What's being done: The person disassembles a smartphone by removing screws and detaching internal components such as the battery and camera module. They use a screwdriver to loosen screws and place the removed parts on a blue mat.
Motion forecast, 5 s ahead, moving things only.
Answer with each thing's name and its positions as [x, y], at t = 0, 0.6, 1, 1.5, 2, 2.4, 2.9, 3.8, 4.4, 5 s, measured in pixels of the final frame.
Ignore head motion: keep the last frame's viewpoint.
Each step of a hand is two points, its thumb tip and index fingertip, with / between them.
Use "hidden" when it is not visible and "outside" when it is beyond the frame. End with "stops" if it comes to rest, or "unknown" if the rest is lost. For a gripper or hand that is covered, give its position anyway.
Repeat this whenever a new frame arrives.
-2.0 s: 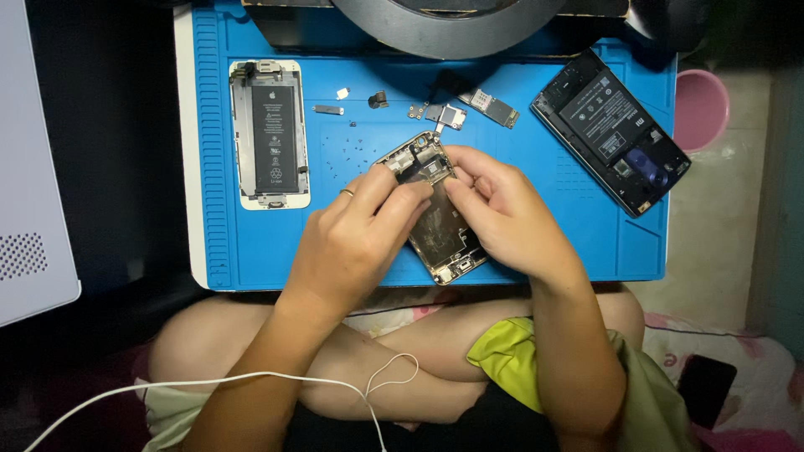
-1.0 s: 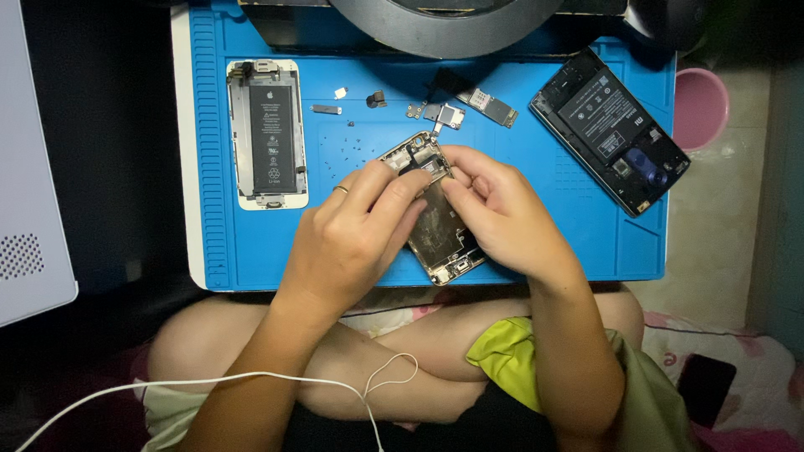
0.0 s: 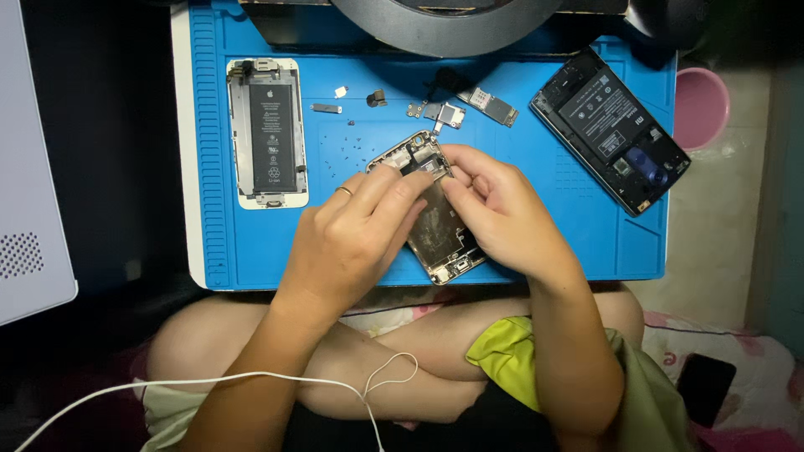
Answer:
gold phone rear housing: [431, 210] [432, 209] [433, 208] [480, 202] [468, 212] [459, 215] stops
black and silver flex cable: [417, 161] [417, 161] [417, 161] [417, 161] [417, 161] [417, 161] [416, 219] [430, 184] [432, 145] [400, 149]
left hand: [418, 194]/[424, 177] [417, 193]/[425, 178] [407, 194]/[415, 181] [333, 208]/[363, 181] [341, 214]/[363, 179] [338, 182]/[356, 158] [327, 159]/[343, 131] [329, 159]/[344, 131] [335, 160]/[351, 132] [336, 162]/[352, 135]
right hand: [440, 181]/[418, 161] [440, 182]/[420, 156] [443, 181]/[422, 156] [502, 173]/[482, 143] [479, 178]/[454, 152] [449, 184]/[438, 171] [403, 255]/[417, 194] [451, 181]/[453, 193] [446, 159]/[446, 151] [440, 171]/[432, 156]

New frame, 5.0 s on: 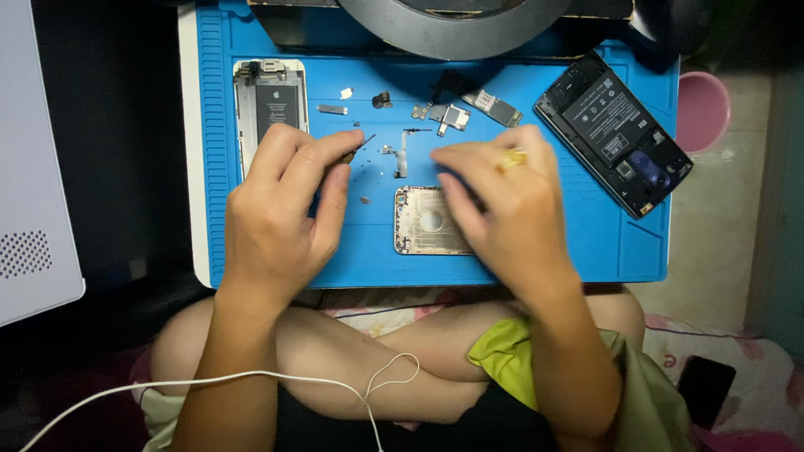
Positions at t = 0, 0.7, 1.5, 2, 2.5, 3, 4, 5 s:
gold phone rear housing: [461, 221] [462, 220] [439, 229] [432, 233] stops
brass precision screwdriver: [339, 163] [319, 163] [307, 166] [394, 197] [400, 193] [407, 188] [422, 179] [346, 152]
left hand: [341, 163]/[357, 136] [330, 154]/[338, 146] [287, 151]/[224, 114] [408, 205]/[379, 207] [417, 199]/[398, 204] [423, 205]/[430, 189] [416, 193]/[421, 155] [365, 169]/[351, 133]
right hand: [443, 172]/[435, 157] [511, 177]/[493, 173] [446, 194]/[451, 198] [430, 195]/[435, 199] [428, 195]/[434, 199] [429, 194]/[436, 196] [429, 196]/[433, 189] [429, 196]/[431, 202]

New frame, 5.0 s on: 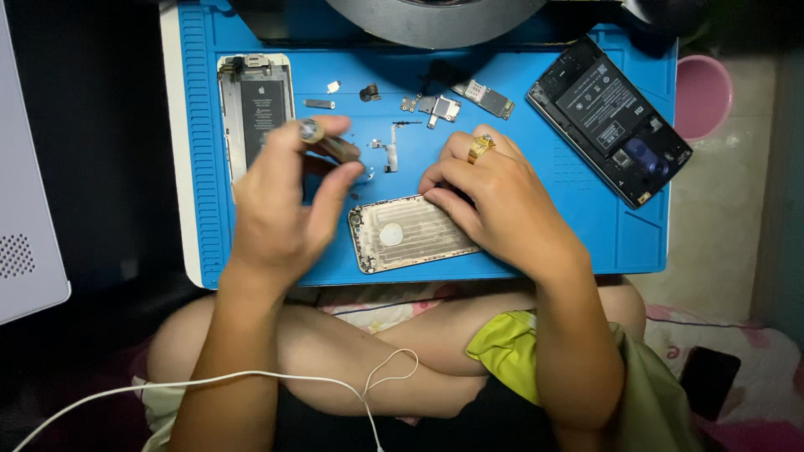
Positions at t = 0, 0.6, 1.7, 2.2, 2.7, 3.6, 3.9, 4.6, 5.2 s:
gold phone rear housing: [421, 231] [423, 230] [436, 223] [422, 197] [421, 204] [458, 158] [458, 166] [470, 207] [461, 205]
brass precision screwdriver: [334, 147] [369, 164] [270, 151] [308, 164] [295, 152] [349, 179] [345, 176] [289, 150] [190, 122]
left hand: [355, 164]/[338, 127] [379, 177]/[368, 149] [298, 156]/[269, 136] [360, 180]/[345, 143] [341, 158]/[322, 133] [392, 203]/[360, 180] [384, 194]/[353, 180] [313, 157]/[309, 144] [196, 120]/[178, 89]
right hand: [422, 190]/[423, 196] [422, 190]/[425, 194] [459, 174]/[443, 182] [471, 149]/[434, 157] [449, 179]/[419, 145] [453, 168]/[476, 115] [479, 175]/[517, 62] [500, 217]/[504, 150] [464, 201]/[482, 148]

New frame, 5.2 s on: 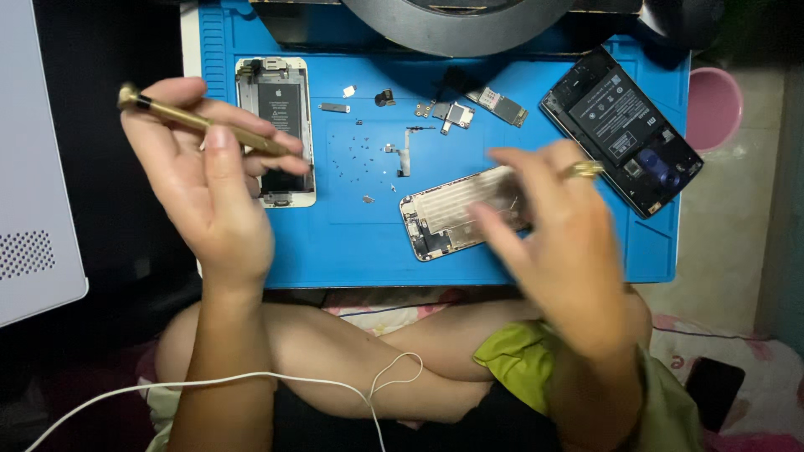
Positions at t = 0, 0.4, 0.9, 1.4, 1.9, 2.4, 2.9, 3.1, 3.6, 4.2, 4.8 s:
brass precision screwdriver: [211, 127] [242, 123] [273, 124] [300, 129] [276, 124] [317, 123] [263, 118] [245, 118] [254, 120] [284, 122] [281, 122]
left hand: [217, 125]/[200, 94] [272, 118]/[232, 101] [297, 128]/[271, 109] [316, 134]/[291, 116] [292, 124]/[267, 114] [329, 127]/[317, 109] [278, 117]/[247, 106] [261, 113]/[231, 105] [267, 115]/[238, 103] [301, 120]/[270, 107] [297, 120]/[265, 103]
right hand: [474, 208]/[493, 156] [469, 168]/[450, 161] [474, 161]/[459, 156] [464, 165]/[450, 162] stops

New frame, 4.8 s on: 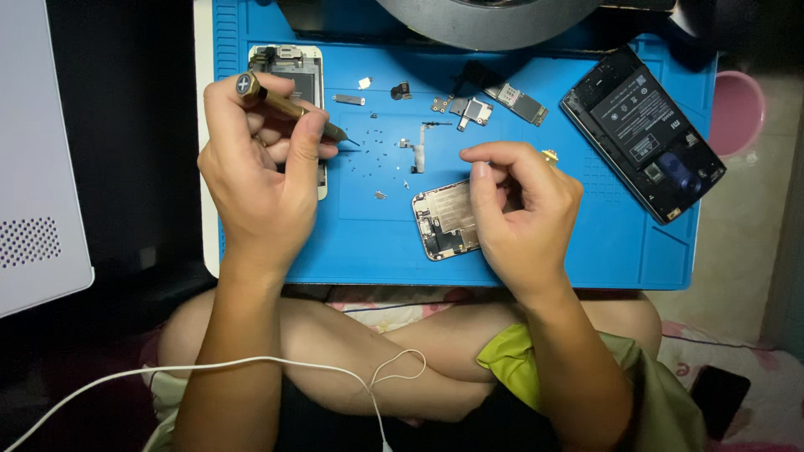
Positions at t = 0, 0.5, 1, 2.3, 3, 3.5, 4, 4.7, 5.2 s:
brass precision screwdriver: [297, 112] [284, 108] [288, 109] [357, 147] [367, 150] [368, 154] [411, 191] [421, 194] hidden
left hand: [313, 110]/[281, 91] [298, 104]/[270, 90] [302, 106]/[271, 92] [363, 151]/[343, 126] [375, 156]/[353, 129] [380, 161]/[349, 132] [422, 211]/[400, 180] [426, 207]/[405, 183] [444, 211]/[443, 191]
right hand: [482, 161]/[467, 161] [483, 162]/[468, 160] [483, 161]/[468, 161] [419, 193]/[430, 177] [423, 187]/[433, 190] [418, 196]/[429, 181] [444, 182]/[446, 173] [443, 182]/[444, 184] [445, 190]/[433, 198]

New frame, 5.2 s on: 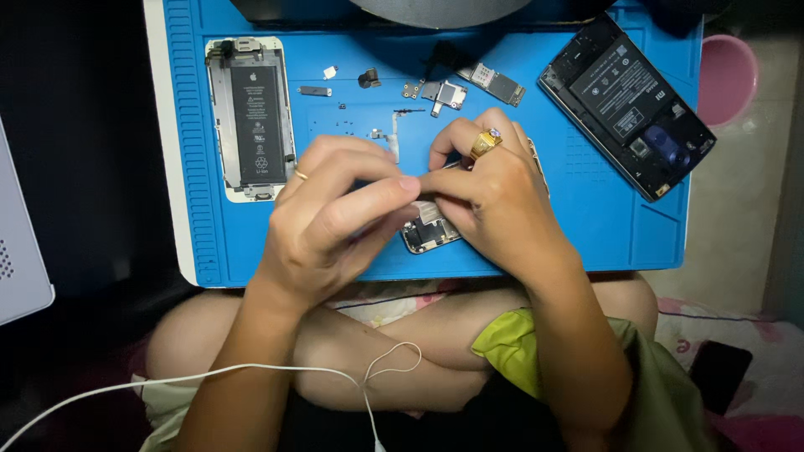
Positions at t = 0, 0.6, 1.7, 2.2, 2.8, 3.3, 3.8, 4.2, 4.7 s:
brass precision screwdriver: hidden hidden hidden [289, 156] [262, 127] [236, 113] [265, 118] [242, 112] [252, 115]
left hand: [416, 203]/[408, 182] [408, 199]/[403, 184] [402, 203]/[419, 188] [309, 165]/[220, 113] [312, 145]/[322, 135] [289, 123]/[292, 112] [318, 130]/[319, 118] [296, 123]/[300, 110] [304, 123]/[306, 114]
right hand: [424, 180]/[411, 189] [420, 178]/[409, 192] [424, 174]/[429, 197] [424, 177]/[407, 187] [434, 158]/[420, 163] [479, 122]/[467, 125] [494, 117]/[482, 117] [520, 110]/[503, 105] [531, 110]/[512, 103]

